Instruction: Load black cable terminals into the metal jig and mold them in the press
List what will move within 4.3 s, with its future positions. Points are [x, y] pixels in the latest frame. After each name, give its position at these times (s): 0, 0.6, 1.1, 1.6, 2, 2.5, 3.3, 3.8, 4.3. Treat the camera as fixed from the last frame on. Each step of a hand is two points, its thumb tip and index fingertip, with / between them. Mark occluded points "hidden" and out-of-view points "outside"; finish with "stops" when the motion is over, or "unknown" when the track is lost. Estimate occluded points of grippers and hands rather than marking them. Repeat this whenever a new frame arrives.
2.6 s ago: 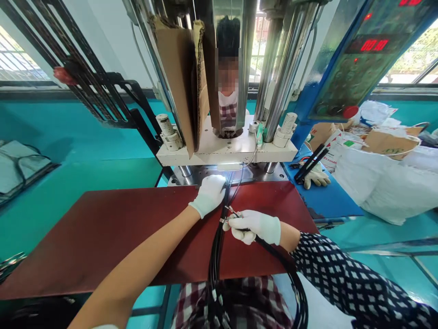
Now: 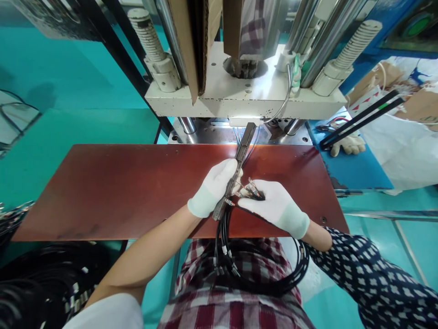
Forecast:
long metal jig bar: [234, 172] [235, 173] [237, 175] [235, 169] [237, 175] [239, 177] [240, 175] [240, 178] [240, 180]
left hand: [236, 160]/[238, 179] [237, 162]/[240, 180] [240, 165]/[242, 183] [238, 165]/[237, 181] [240, 165]/[240, 183] [243, 167]/[241, 185] [244, 167]/[239, 185] [243, 169]/[240, 187] [242, 171]/[240, 187]
right hand: [238, 199]/[249, 201] [249, 195]/[247, 209] [245, 200]/[252, 205] [235, 197]/[247, 204] [253, 199]/[249, 194] [242, 196]/[252, 202] [254, 197]/[250, 197] [253, 191]/[265, 198] [245, 188]/[257, 200]

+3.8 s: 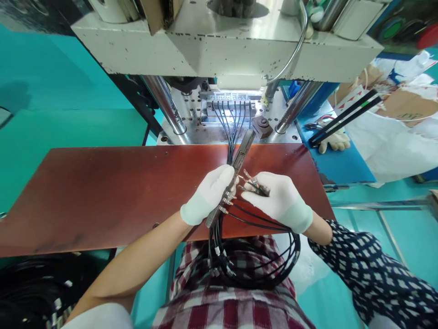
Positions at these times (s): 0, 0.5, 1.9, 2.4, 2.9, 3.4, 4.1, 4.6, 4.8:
long metal jig bar: [231, 178] [231, 179] [227, 173] [229, 175] [235, 178] [225, 171] [230, 174] stops
right hand: [245, 190]/[256, 197] [236, 188]/[249, 199] [249, 177]/[251, 181] [246, 184]/[249, 184] [241, 181]/[248, 189] [259, 169]/[259, 179] [247, 165]/[254, 180] [246, 171]/[247, 177] [258, 168]/[257, 162]

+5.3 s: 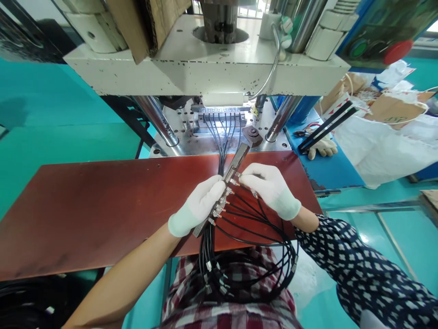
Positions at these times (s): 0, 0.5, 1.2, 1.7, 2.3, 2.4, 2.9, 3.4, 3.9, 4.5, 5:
bundle of black cables with metal terminals: [285, 272] [286, 273] [287, 276] [286, 273] [285, 273] [284, 272] [282, 271] [280, 271] [278, 271] [268, 276] [261, 280]
left hand: [225, 183]/[226, 195] [226, 182]/[220, 196] [228, 186]/[227, 200] [232, 192]/[222, 202] [232, 190]/[223, 203] [232, 190]/[222, 202] [233, 190]/[222, 203] [233, 192]/[220, 204] [233, 190]/[219, 203] [232, 188]/[223, 202] [230, 186]/[222, 200]
right hand: [244, 177]/[249, 188] [253, 177]/[249, 178] [250, 175]/[254, 186] [249, 178]/[258, 189] [255, 183]/[253, 186] [256, 182]/[256, 188] [255, 183]/[255, 180] [250, 187]/[251, 186] [246, 189]/[248, 192] [238, 197]/[240, 197] [230, 206]/[236, 209]

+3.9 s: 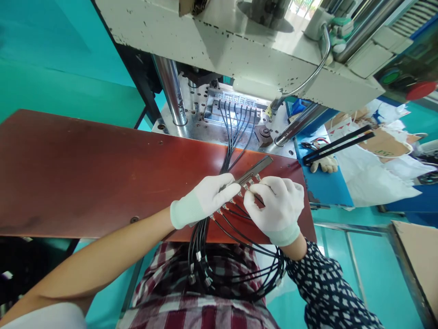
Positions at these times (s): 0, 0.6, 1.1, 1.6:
bundle of black cables with metal terminals: [274, 274] [264, 278] [258, 281] [253, 280]
right hand: [253, 188]/[254, 191] [243, 194]/[245, 194] [234, 202]/[238, 205] [229, 206]/[234, 211]

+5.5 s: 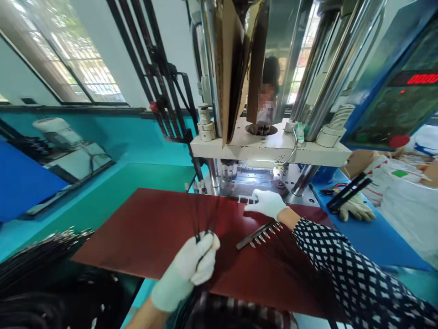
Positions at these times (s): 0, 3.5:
bundle of black cables with metal terminals: [204, 239] [159, 199]
long metal jig bar: [248, 201] [225, 216]

